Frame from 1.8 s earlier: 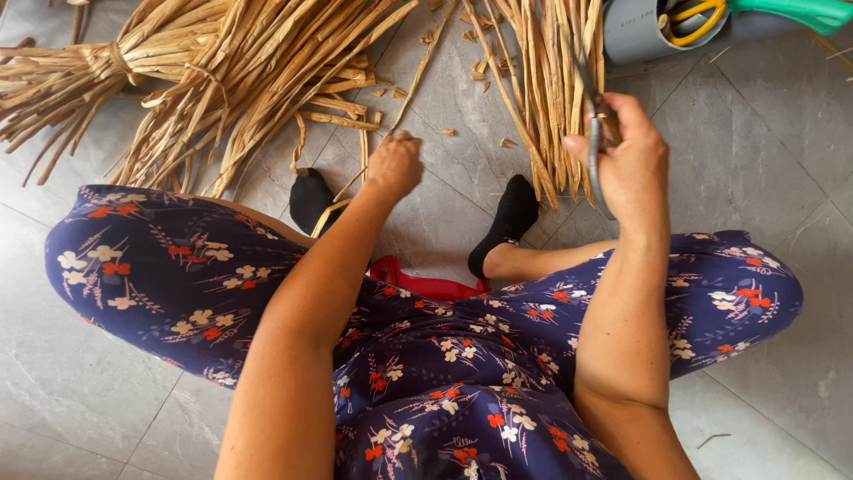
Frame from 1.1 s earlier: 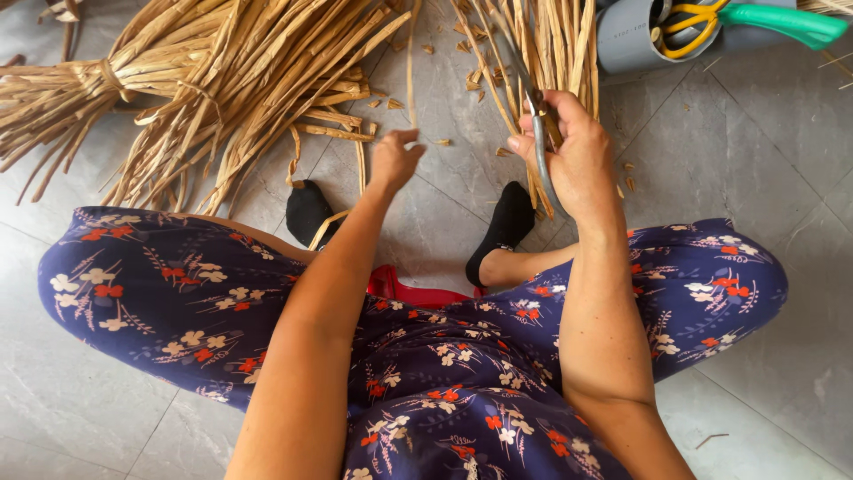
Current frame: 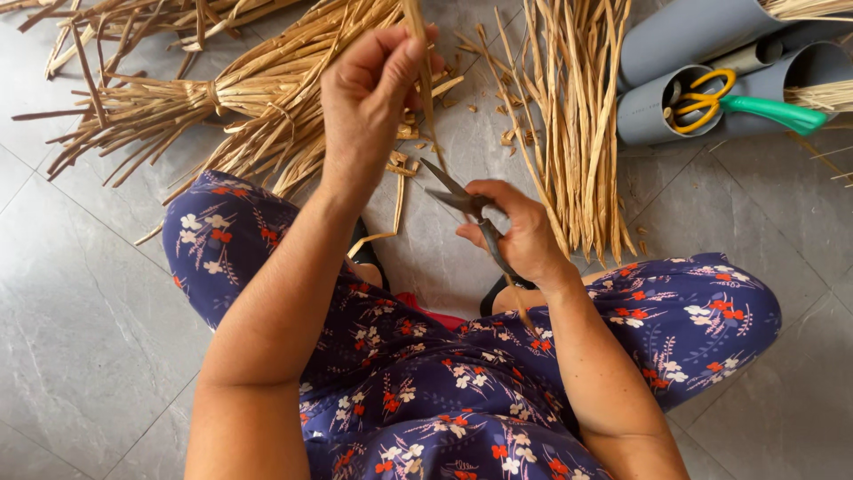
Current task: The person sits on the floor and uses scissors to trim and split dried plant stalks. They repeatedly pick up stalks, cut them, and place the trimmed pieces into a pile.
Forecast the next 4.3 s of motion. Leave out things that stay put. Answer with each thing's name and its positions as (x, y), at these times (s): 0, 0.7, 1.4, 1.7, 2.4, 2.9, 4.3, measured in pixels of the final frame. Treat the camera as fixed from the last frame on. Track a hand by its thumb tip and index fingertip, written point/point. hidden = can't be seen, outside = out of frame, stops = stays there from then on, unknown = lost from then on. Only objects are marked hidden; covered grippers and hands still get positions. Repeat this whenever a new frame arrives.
large metal scissors: (477, 207) (539, 167) (532, 169) (550, 158) (617, 147) (605, 172) (657, 118)
dried plant stalk: (432, 133) (491, 205) (479, 216) (469, 212) (606, 138) hidden hidden
left hand: (415, 43)/(431, 30) (512, 163)/(521, 155) (502, 163)/(504, 163) (504, 156)/(501, 148) (526, 262)/(539, 252) (408, 158)/(421, 139) (489, 153)/(483, 150)
right hand: (456, 232)/(468, 191) (494, 200)/(536, 148) (488, 201)/(518, 163) (514, 186)/(522, 164) (584, 174)/(604, 151) (580, 191)/(603, 169) (590, 141)/(623, 120)

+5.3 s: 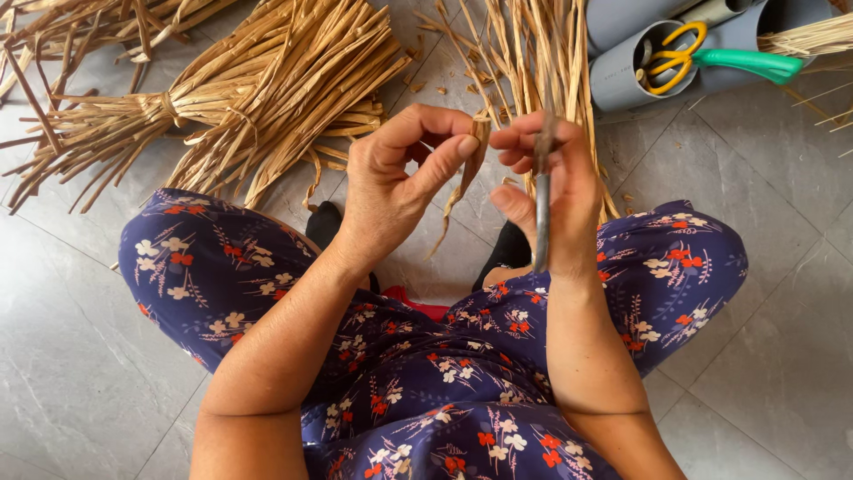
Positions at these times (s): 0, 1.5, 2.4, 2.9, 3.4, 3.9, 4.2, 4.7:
large metal scissors: (544, 147) (511, 136) (608, 157) (548, 152) (521, 155) (515, 153) (544, 130) (579, 126)
dried plant stalk: (467, 171) (496, 159) hidden hidden hidden hidden hidden hidden
dried plant stalk: hidden hidden hidden hidden (358, 123) (361, 131) (397, 94) (505, 172)
left hand: (472, 147)/(471, 136) (478, 154)/(469, 146) (474, 205)/(472, 194) (357, 143)/(350, 123) (325, 131)/(322, 131) (337, 139)/(331, 138) (390, 110)/(384, 109) (463, 187)/(466, 168)
right hand: (486, 193)/(523, 130) (499, 172)/(486, 152) (592, 185)/(616, 166) (529, 178)/(553, 149) (506, 186)/(524, 154) (497, 182)/(515, 147) (510, 136)/(535, 104) (515, 152)/(548, 109)

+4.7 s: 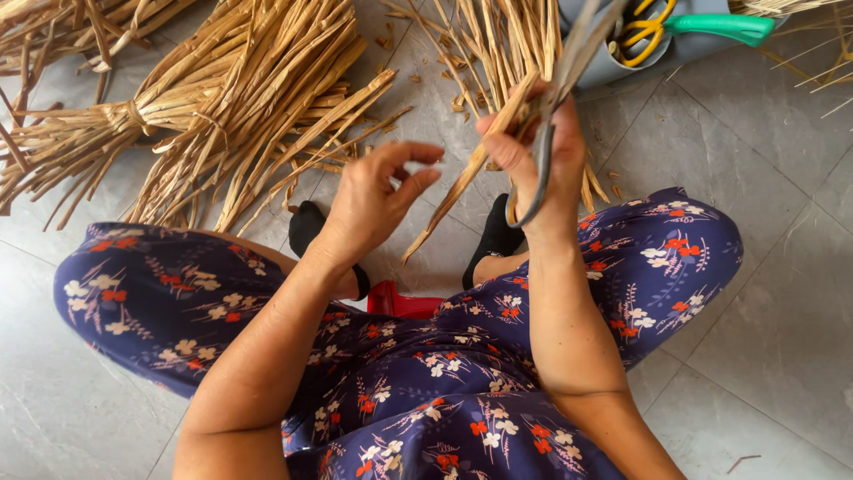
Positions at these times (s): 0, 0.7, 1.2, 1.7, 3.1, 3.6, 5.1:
large metal scissors: (550, 104) (494, 158) (479, 155) (478, 156) (466, 164) (462, 164) (585, 145)
dried plant stalk: (480, 157) (450, 181) (442, 181) (438, 169) (451, 179) (450, 178) hidden
left hand: (440, 176)/(441, 156) (454, 160)/(448, 154) (431, 147)/(431, 136) (428, 146)/(432, 127) (421, 148)/(418, 143) (420, 144)/(420, 140) (386, 134)/(383, 122)
right hand: (488, 136)/(519, 89) (445, 182)/(471, 137) (440, 195)/(471, 133) (441, 208)/(471, 134) (427, 213)/(467, 145) (428, 211)/(462, 150) (565, 163)/(591, 141)

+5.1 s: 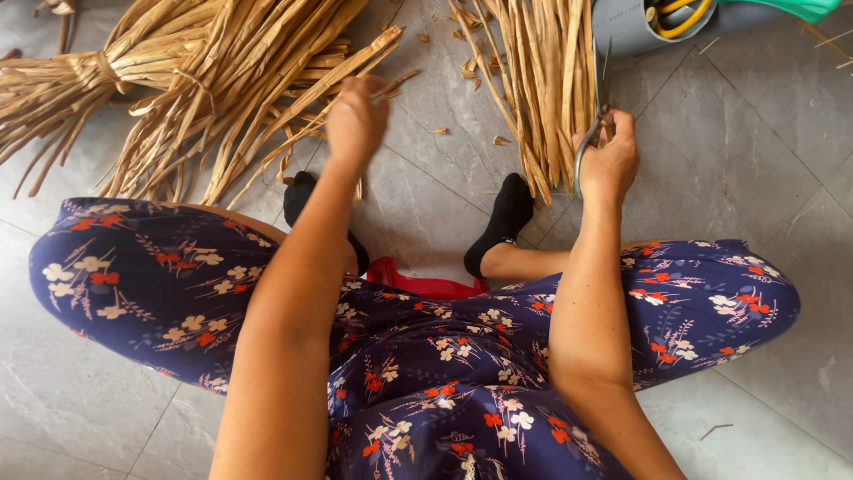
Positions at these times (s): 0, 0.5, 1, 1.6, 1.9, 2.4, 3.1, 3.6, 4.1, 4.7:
large metal scissors: (600, 117) (550, 108) (582, 86) (566, 119) (531, 144) (518, 144) (469, 147) (462, 149) (459, 149) (451, 143)
dried plant stalk: (317, 91) (327, 93) (455, 48) hidden hidden hidden hidden hidden hidden hidden
left hand: (388, 97)/(385, 83) (326, 105)/(310, 93) (422, 66)/(422, 65) (460, 158)/(450, 132) (474, 166)/(458, 142) (464, 151)/(444, 130) (412, 125)/(414, 106) (404, 116)/(407, 109) (409, 116)/(411, 117) (396, 107)/(397, 110)
right hand: (577, 136)/(606, 113) (525, 134)/(550, 104) (537, 95)/(572, 63) (488, 147)/(525, 101) (465, 159)/(504, 115) (459, 158)/(499, 118) (430, 208)/(471, 123) (425, 202)/(457, 136) (422, 205)/(452, 139) (422, 196)/(449, 139)

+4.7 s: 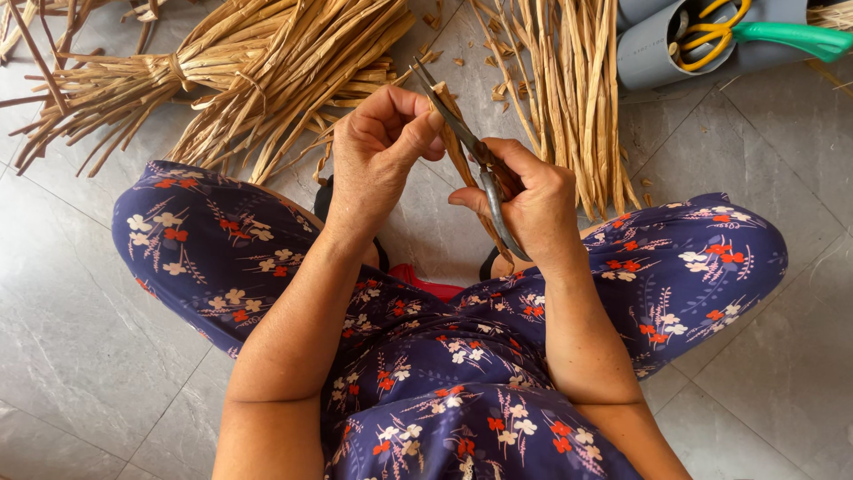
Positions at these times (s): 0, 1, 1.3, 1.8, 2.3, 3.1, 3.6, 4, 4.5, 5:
large metal scissors: (480, 153) (501, 116) (551, 141) (675, 132) (809, 297) hidden hidden hidden hidden hidden
dried plant stalk: (460, 160) (433, 104) (477, 84) hidden hidden hidden hidden hidden hidden hidden
dried plant stalk: hidden (365, 107) (365, 107) (365, 107) (365, 107) (365, 107) (362, 107) (299, 27) outside outside
left hand: (434, 113)/(434, 118) (501, 226)/(506, 219) (441, 225)/(446, 200) (202, 159)/(211, 163) (317, 209)/(326, 212) (357, 147)/(352, 149) (351, 134)/(346, 134) (311, 13)/(316, 10) outside outside
right hand: (449, 201)/(478, 150) (487, 147)/(473, 137) (528, 151)/(540, 123) (634, 141)/(669, 118) (771, 262)/(803, 249) (588, 320)/(597, 313) (599, 311)/(609, 304) (588, 283)/(595, 275) (580, 264)/(586, 256) (574, 232)/(577, 224)

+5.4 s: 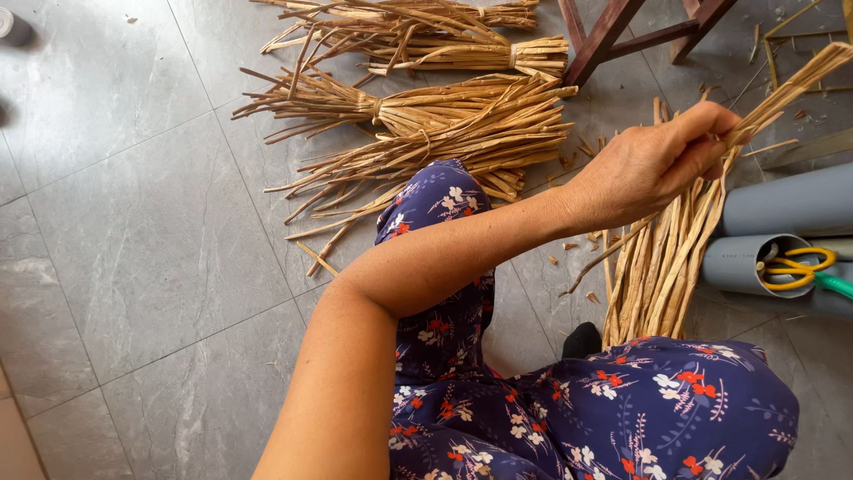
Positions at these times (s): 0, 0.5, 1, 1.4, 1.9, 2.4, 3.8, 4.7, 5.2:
large metal scissors: hidden hidden hidden hidden outside (685, 265) (683, 255) (695, 338) (654, 320)
dried plant stalk: (733, 136) (735, 151) (731, 168) (685, 223) (699, 241) (664, 263) (678, 269) hidden hidden
left hand: (735, 144)/(738, 130) (737, 173)/(750, 148) (711, 186)/(726, 161) (704, 208)/(720, 199) (702, 225)/(724, 219) (681, 244)/(670, 245) (655, 249)/(696, 229) (519, 191)/(509, 189) (471, 226)/(469, 220)
right hand: (604, 404)/(609, 397) (602, 400)/(605, 393) (603, 421)/(605, 413) (610, 429)/(612, 421) (767, 357)/outside (620, 280)/(704, 256) (675, 272)/(655, 251) (662, 352)/(698, 338) (628, 337)/(661, 317)

